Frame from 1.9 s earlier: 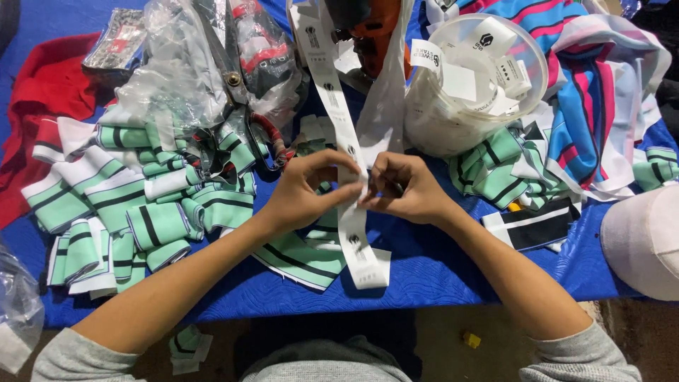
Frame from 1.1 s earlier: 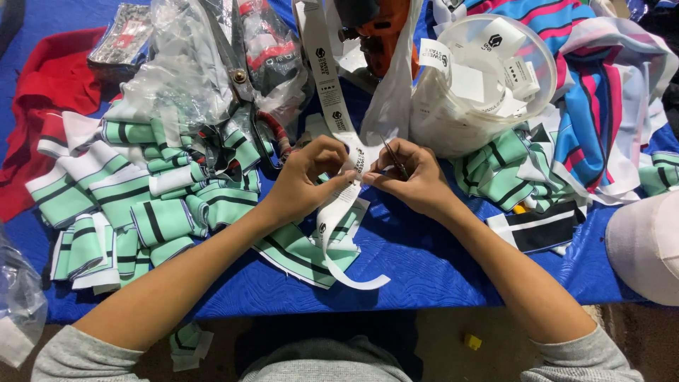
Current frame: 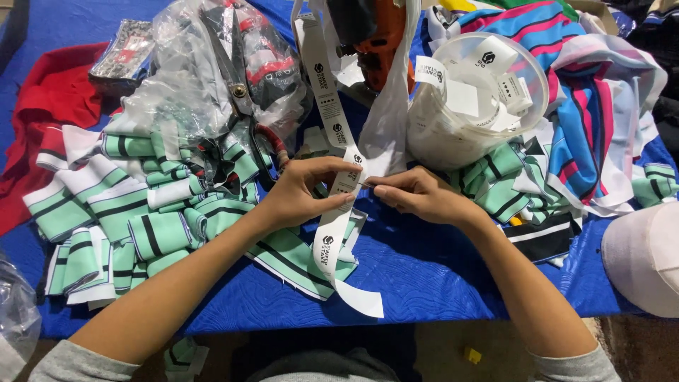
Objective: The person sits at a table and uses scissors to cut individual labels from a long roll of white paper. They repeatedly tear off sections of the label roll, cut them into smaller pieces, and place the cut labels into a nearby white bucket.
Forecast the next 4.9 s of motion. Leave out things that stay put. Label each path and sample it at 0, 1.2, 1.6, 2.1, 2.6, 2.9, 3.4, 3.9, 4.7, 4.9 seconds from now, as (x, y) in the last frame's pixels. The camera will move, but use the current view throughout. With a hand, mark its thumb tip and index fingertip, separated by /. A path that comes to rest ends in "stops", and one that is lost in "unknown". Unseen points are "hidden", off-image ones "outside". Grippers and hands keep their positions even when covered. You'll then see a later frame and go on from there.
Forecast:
right hand: (379, 190)/(363, 181) (376, 194)/(363, 200) (374, 194)/(357, 195) (375, 194)/(360, 194) (374, 194)/(358, 195) (375, 194)/(360, 195) (376, 195)/(360, 193) (374, 193)/(362, 201) (374, 195)/(358, 195) (372, 195)/(356, 194)

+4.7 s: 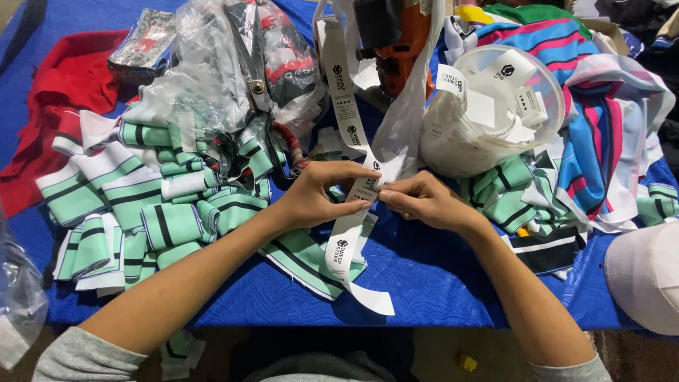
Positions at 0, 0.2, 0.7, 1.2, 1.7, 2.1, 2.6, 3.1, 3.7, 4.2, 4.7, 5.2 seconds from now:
long white printed label strip: (359, 145) (358, 145) (357, 145) (358, 145) (358, 145) (358, 145) (358, 145) (358, 144) (348, 130) (344, 108) stops
small thread snips: (379, 191) (379, 192) (378, 191) (378, 191) (377, 191) (377, 191) (376, 191) (377, 191) (381, 173) (414, 187) stops
short white label section: hidden hidden hidden hidden hidden hidden hidden hidden (351, 231) (363, 221) (382, 185) (369, 176)
left hand: (366, 207)/(379, 173) (366, 207)/(379, 172) (366, 208)/(379, 173) (368, 207)/(381, 173) (367, 207)/(380, 173) (368, 207)/(382, 172) (369, 206)/(383, 171) (368, 207)/(382, 171) (363, 182)/(365, 142) (361, 168)/(359, 134) (384, 200)/(383, 195) (378, 184)/(381, 185)
right hand: (386, 198)/(369, 198) (384, 198)/(367, 196) (384, 199)/(368, 197) (386, 198)/(370, 198) (379, 195)/(400, 219) (376, 195)/(404, 219) (376, 194)/(404, 216) (378, 194)/(404, 215) (380, 175)/(377, 156) (364, 216)/(377, 212) (391, 175)/(385, 176) (368, 196)/(373, 203)

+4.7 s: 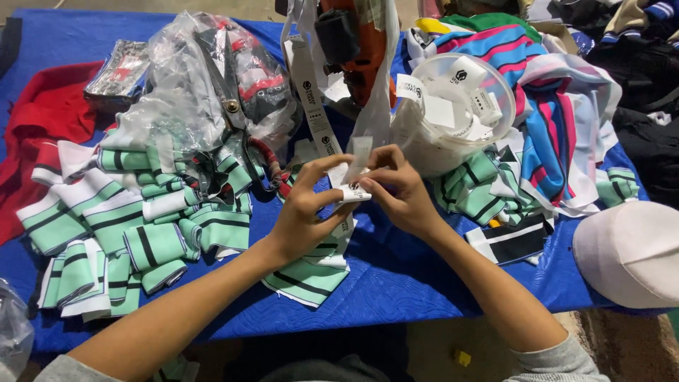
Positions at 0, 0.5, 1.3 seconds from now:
short white label section: (355, 189) (341, 181) (358, 216)
left hand: (358, 202)/(357, 198) (349, 188)/(352, 189) (352, 200)/(355, 194)
right hand: (362, 179)/(358, 180) (342, 200)/(348, 206) (367, 223)/(359, 228)

